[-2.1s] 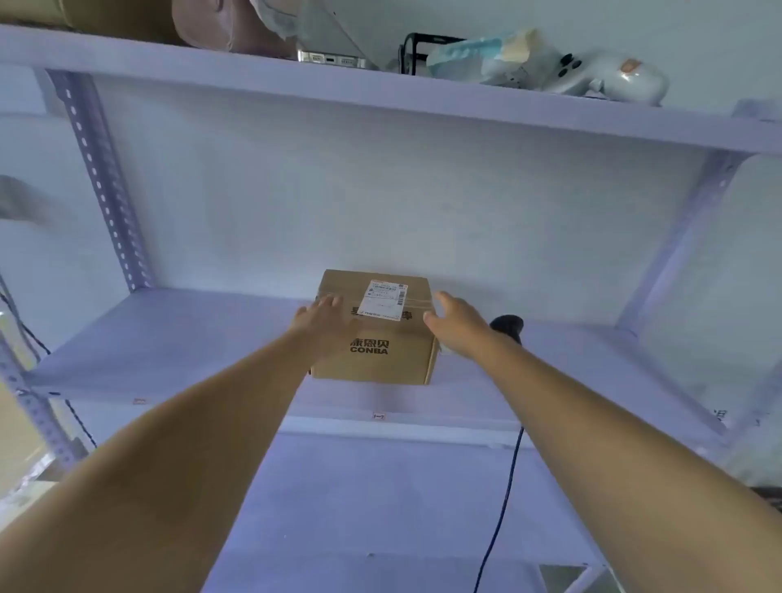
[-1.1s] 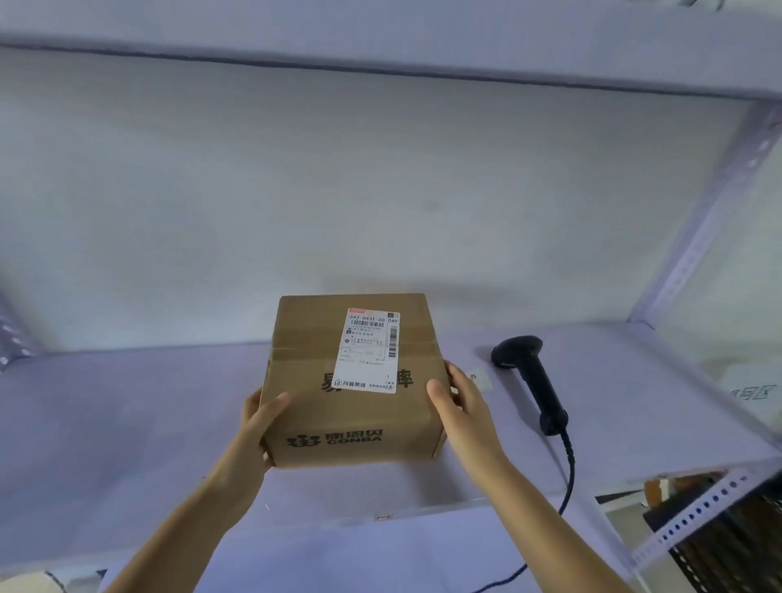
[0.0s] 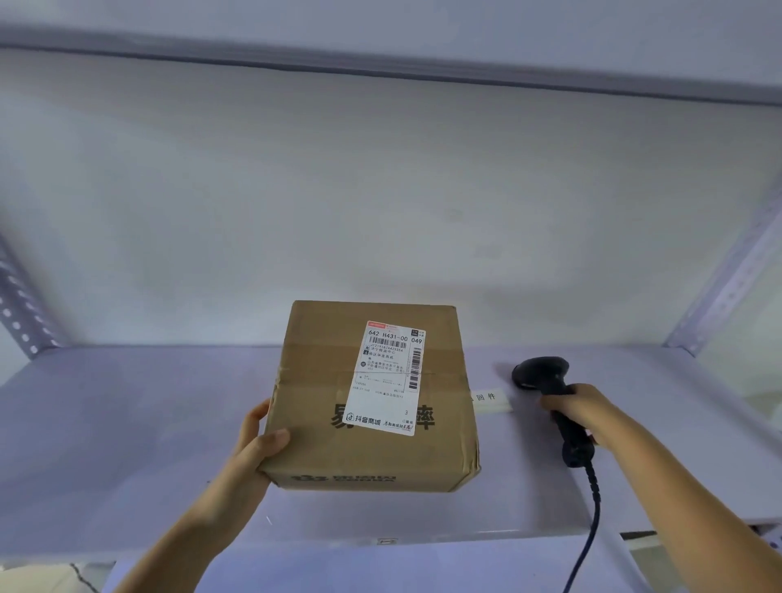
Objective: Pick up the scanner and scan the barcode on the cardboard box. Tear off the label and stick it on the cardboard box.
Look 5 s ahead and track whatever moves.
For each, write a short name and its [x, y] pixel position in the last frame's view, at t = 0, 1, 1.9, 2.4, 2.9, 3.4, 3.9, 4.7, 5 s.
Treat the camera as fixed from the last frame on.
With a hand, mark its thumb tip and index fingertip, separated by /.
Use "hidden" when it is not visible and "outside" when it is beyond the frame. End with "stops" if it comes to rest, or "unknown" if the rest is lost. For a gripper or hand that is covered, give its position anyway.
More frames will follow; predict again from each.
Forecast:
black handheld barcode scanner: [558, 403] [501, 355] [477, 365] [541, 330] [554, 390] [556, 406] [559, 407] [553, 401] [553, 401]
right hand: [542, 408]/[550, 412] [514, 379]/[493, 369] [508, 386]/[494, 390] [543, 360]/[545, 348] [545, 395]/[548, 391] [547, 409]/[551, 407] [548, 410]/[556, 412] [477, 403]/[468, 386] [489, 415]/[469, 398]

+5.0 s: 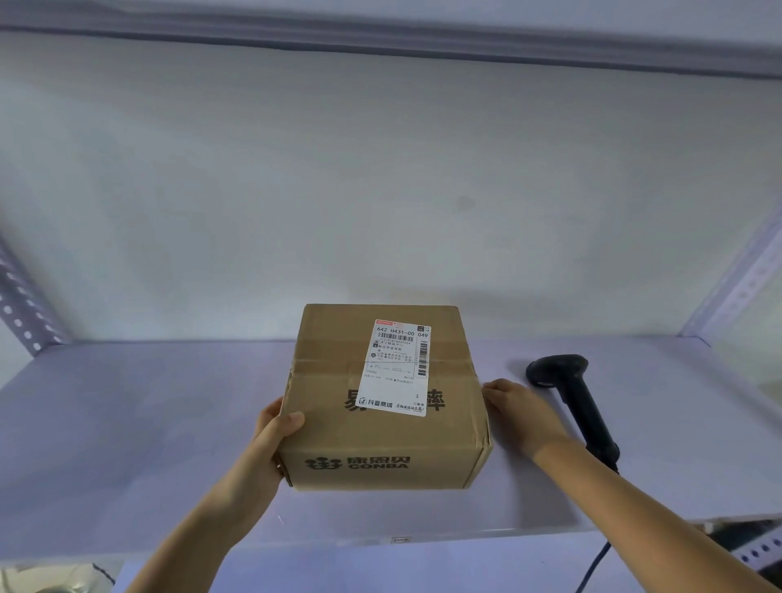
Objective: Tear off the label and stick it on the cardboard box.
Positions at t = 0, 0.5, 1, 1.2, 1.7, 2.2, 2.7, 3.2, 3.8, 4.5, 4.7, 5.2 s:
white return label sticker: hidden hidden hidden [507, 345] [384, 380] [382, 384] [380, 384] [377, 383] [384, 394] [384, 394] [373, 389] [382, 390]
left hand: [297, 419]/[309, 400] [297, 417]/[309, 401] [303, 418]/[318, 405] [307, 419]/[318, 408] [382, 390]/[394, 414] [371, 400]/[386, 408] [376, 394]/[386, 404] [367, 394]/[381, 408] [368, 404]/[378, 426] [370, 397]/[379, 425] [370, 398]/[378, 417] [377, 406]/[383, 417]
right hand: [500, 410]/[479, 392] [504, 407]/[492, 401] [513, 364]/[514, 373] [503, 341]/[504, 342] [406, 381]/[391, 378] [403, 385]/[391, 382] [405, 383]/[390, 381] [399, 381]/[384, 380] [408, 384]/[391, 386] [401, 394]/[391, 388] [382, 404]/[375, 391] [391, 397]/[386, 405]

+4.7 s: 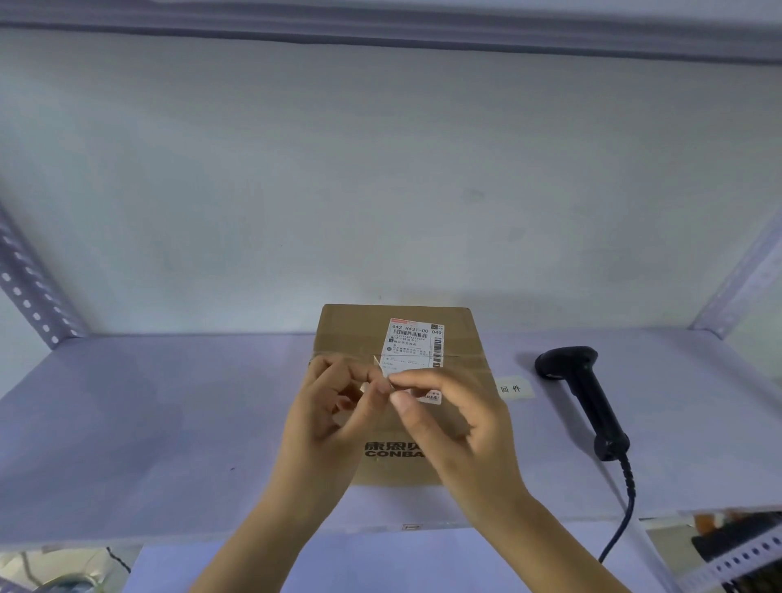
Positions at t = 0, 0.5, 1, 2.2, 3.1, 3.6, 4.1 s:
white return label sticker: [386, 377] [394, 378] [403, 351] [402, 339] [403, 328] [396, 293] [399, 306]
curled white label backing paper: hidden [385, 375] [261, 395] [242, 453] stops
left hand: [384, 385]/[392, 403] [391, 393]/[397, 404] [257, 402]/[266, 418] [397, 364]/[414, 370] [368, 335]/[375, 341] [373, 290]/[373, 295] [375, 304]/[373, 310]
right hand: [396, 391]/[389, 378] [404, 384]/[399, 392] [442, 345]/[429, 351] [433, 344]/[430, 351] [436, 333]/[436, 349] [417, 288]/[420, 304] [419, 302]/[424, 313]

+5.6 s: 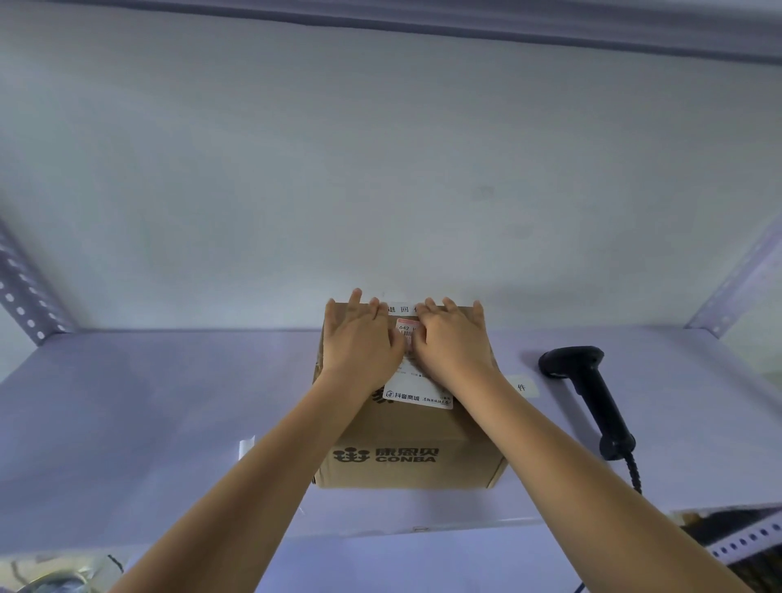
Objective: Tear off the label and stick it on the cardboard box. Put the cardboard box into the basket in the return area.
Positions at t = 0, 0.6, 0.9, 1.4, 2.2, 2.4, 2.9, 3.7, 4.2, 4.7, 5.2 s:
brown cardboard box: [406, 396] [406, 396] [408, 397] [406, 390] [453, 465] [538, 532] outside hidden outside outside outside
white return label sticker: [401, 309] [408, 312] [409, 313] [410, 308] [478, 370] [589, 440] hidden hidden hidden outside outside
left hand: [394, 325]/[381, 299] [365, 363]/[355, 332] [371, 417]/[355, 353] unknown
right hand: [417, 324]/[417, 305] [474, 371]/[486, 323] [467, 428]/[480, 338] [466, 470]/[481, 335] outside/[614, 466] outside/[761, 567] unknown

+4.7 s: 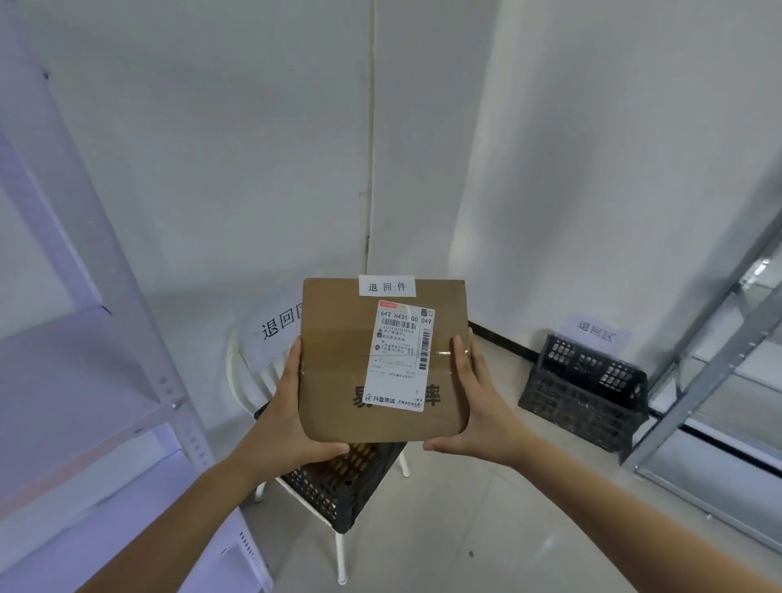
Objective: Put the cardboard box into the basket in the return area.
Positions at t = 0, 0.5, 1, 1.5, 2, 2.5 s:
brown cardboard box: [384, 359] [365, 327] [365, 351] [354, 382] [364, 399] [352, 409]
white return label sticker: [387, 286] [354, 274] [341, 317] [335, 354] [342, 375] [330, 387]
left hand: [350, 451]/[299, 337] [356, 398]/[295, 325] [382, 401]/[312, 369] [370, 417]/[315, 396] [377, 426]/[326, 412] [365, 436]/[314, 427]
right hand: [418, 442]/[460, 329] [404, 374]/[413, 291] [409, 378]/[386, 314] [389, 401]/[370, 349] [394, 410]/[375, 368] [382, 414]/[362, 378]

